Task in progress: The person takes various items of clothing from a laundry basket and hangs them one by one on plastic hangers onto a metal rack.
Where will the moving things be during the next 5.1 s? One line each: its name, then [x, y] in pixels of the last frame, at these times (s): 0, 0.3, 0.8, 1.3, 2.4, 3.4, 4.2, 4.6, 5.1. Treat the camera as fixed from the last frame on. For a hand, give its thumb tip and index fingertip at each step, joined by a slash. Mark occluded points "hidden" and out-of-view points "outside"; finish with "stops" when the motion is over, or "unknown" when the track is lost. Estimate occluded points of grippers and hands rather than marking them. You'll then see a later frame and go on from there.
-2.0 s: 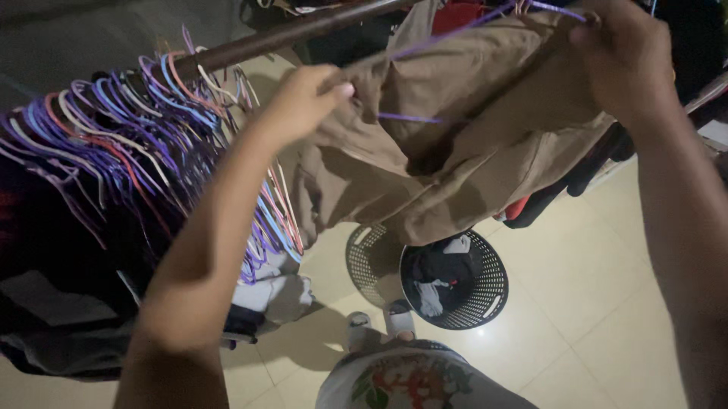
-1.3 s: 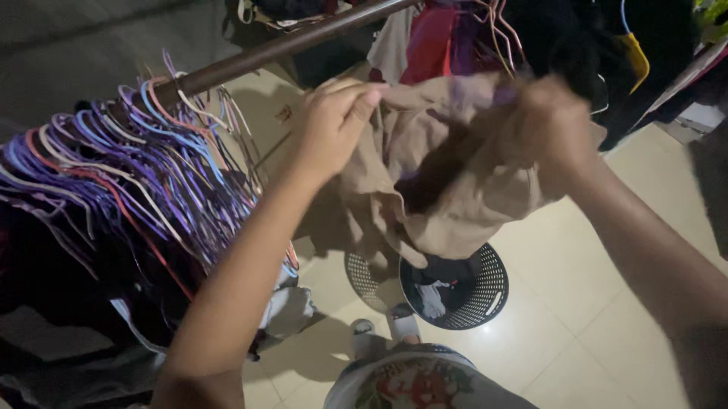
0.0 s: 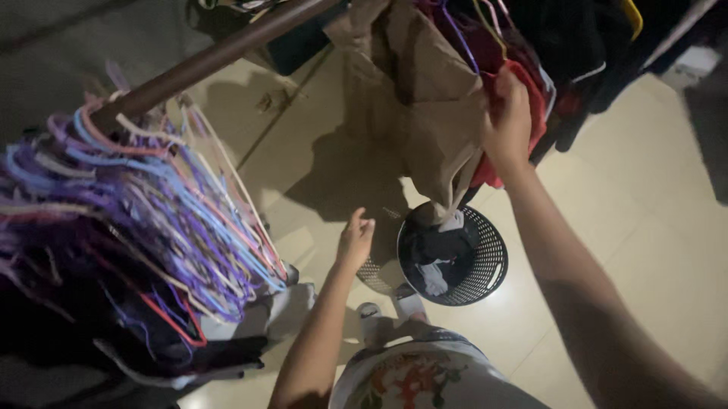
tan trousers: [421, 97] [414, 81] stops
gray T-shirt: [432, 277] [432, 277] [432, 277] [431, 238] [458, 197] [404, 240] [417, 296] [370, 262] [412, 257]
left hand: [371, 223]/[362, 211] [377, 227]/[380, 229] [395, 276]/[393, 275] [399, 240]/[395, 242] [409, 234]/[419, 237] [363, 247]/[382, 241] [295, 207]/[313, 183] [277, 188]/[320, 169] [372, 196]/[360, 182]
right hand: [486, 104]/[502, 72] [472, 213]/[477, 203] [422, 296]/[423, 292] [412, 272]/[417, 270] [461, 295]/[445, 289] [421, 199]/[401, 176] [509, 218]/[500, 213] [408, 197]/[397, 179] [411, 187]/[405, 172]

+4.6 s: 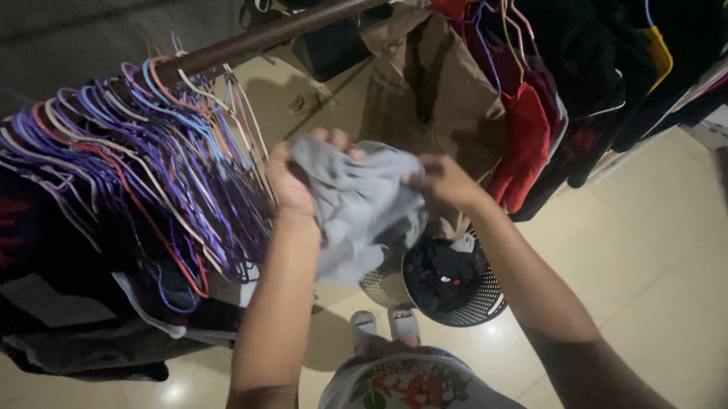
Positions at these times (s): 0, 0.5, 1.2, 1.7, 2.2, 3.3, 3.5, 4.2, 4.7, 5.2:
gray T-shirt: [358, 204] [398, 214] [420, 214] [454, 216] [362, 236] [401, 185] [388, 216] [360, 263] [439, 127] [467, 187]
cream plastic hanger: [239, 114] [239, 114] [239, 114] [239, 114] [239, 114] [239, 114] [239, 114] [379, 89] [553, 98] [498, 121]
left hand: [294, 141]/[334, 133] [375, 178]/[368, 168] [358, 221]/[348, 210] [411, 220]/[406, 219] [396, 209]/[393, 184] [314, 186]/[314, 173] [344, 216]/[344, 200] [369, 212]/[368, 203] [419, 85]/[461, 57] [400, 85]/[405, 59]
right hand: [408, 189]/[401, 172] [410, 173]/[408, 160] [452, 150]/[434, 148] [486, 177]/[469, 128] [390, 204]/[381, 186] [471, 139]/[457, 119] [396, 141]/[380, 128] [440, 71]/[429, 83] [705, 151]/[644, 143] [518, 136]/[515, 158]

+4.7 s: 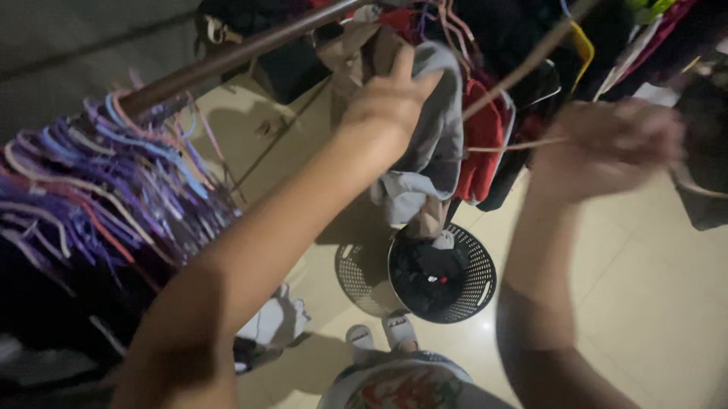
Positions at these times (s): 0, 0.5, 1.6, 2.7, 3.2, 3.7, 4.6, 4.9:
gray T-shirt: [423, 142] [465, 197] [427, 156] [421, 182] [424, 150] [477, 140] [454, 141] [454, 141]
cream plastic hanger: [529, 114] [478, 138] [393, 104] [428, 101] [455, 66] hidden hidden hidden
black shirt with white label: [430, 275] [430, 275] [430, 275] [430, 275] [430, 275] [430, 275] [412, 298] [396, 280]
left hand: [401, 104]/[439, 76] [383, 104]/[386, 79] [380, 100]/[375, 106] [339, 106]/[337, 100] [369, 128]/[355, 113] [406, 236]/[400, 226] [401, 285]/[393, 293] [389, 286]/[394, 294]
right hand: [668, 153]/[614, 148] [498, 146]/[497, 167] [533, 131]/[536, 116] [507, 131]/[504, 122] [496, 115]/[494, 110] [521, 123]/[534, 109] [414, 291]/[419, 292] [398, 299]/[395, 293]

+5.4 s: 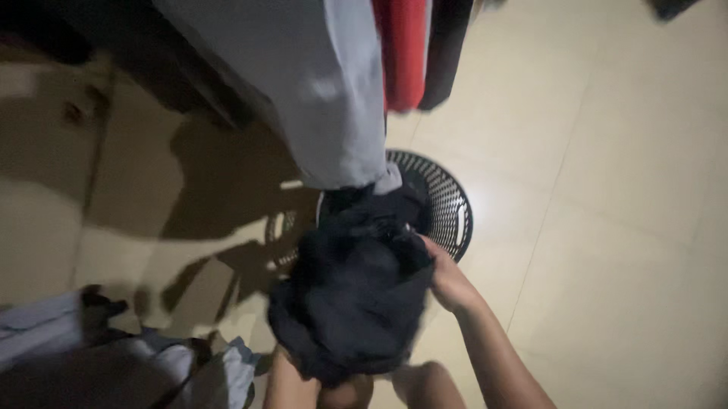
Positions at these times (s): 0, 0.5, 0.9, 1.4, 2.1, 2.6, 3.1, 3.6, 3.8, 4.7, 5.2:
black shirt with white label: [353, 295] hidden hidden hidden outside outside outside outside outside outside [178, 397]
pink plastic hanger: outside outside outside outside outside outside outside [242, 78] outside outside [76, 222]
left hand: [283, 282]/[292, 271] outside/[63, 408] outside [343, 379]/[314, 359] outside outside outside outside unknown
right hand: [421, 255]/[413, 242] [644, 164]/[685, 94] unknown

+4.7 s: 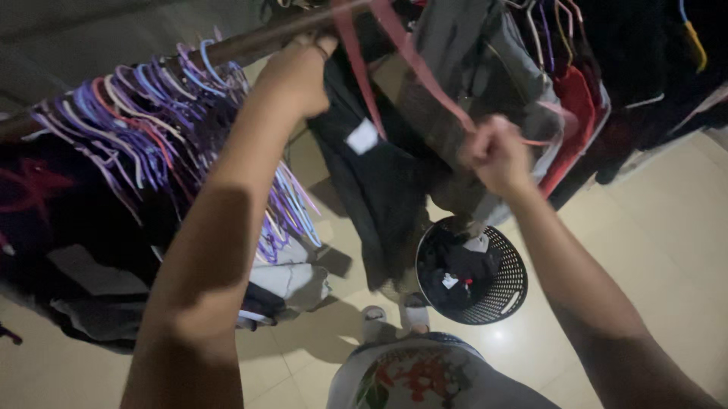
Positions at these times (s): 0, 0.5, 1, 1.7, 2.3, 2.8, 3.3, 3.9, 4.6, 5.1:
black shirt with white label: [375, 182] [381, 187] [374, 177] [437, 204] [430, 170] [454, 150] [495, 146] [475, 110] stops
pink plastic hanger: [438, 97] [469, 105] [456, 90] [470, 147] [419, 72] [510, 21] [576, 71] hidden hidden hidden
black and gray garment: [455, 278] [455, 278] [455, 278] [455, 278] [455, 278] [455, 278] [455, 278] [455, 278] [459, 228] [486, 201]
left hand: [324, 100]/[338, 49] [366, 102]/[363, 49] [355, 123]/[365, 77] [358, 125]/[371, 90] [418, 68]/[412, 76] [422, 62]/[424, 34] [414, 212]/[413, 204] [398, 280]/[396, 281] [429, 261]/[431, 264] [417, 254]/[419, 256]
right hand: [509, 115]/[493, 143] [522, 117]/[490, 141] [529, 93]/[488, 116] [471, 157]/[468, 156] [524, 95]/[525, 91] [548, 85]/[553, 74] [578, 105]/[584, 100] [420, 308]/[422, 304] [436, 279]/[433, 278] [436, 264]/[435, 254]

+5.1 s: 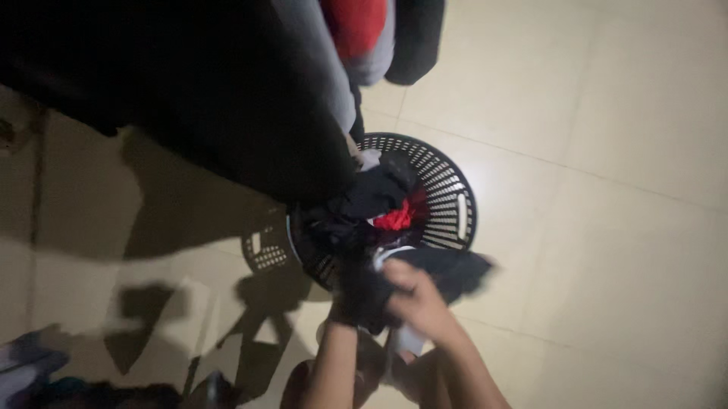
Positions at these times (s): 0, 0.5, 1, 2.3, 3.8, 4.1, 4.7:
left hand: [352, 260]/[359, 253] [237, 386]/[255, 319] unknown
right hand: [392, 303]/[377, 282] [614, 335]/[596, 294] unknown

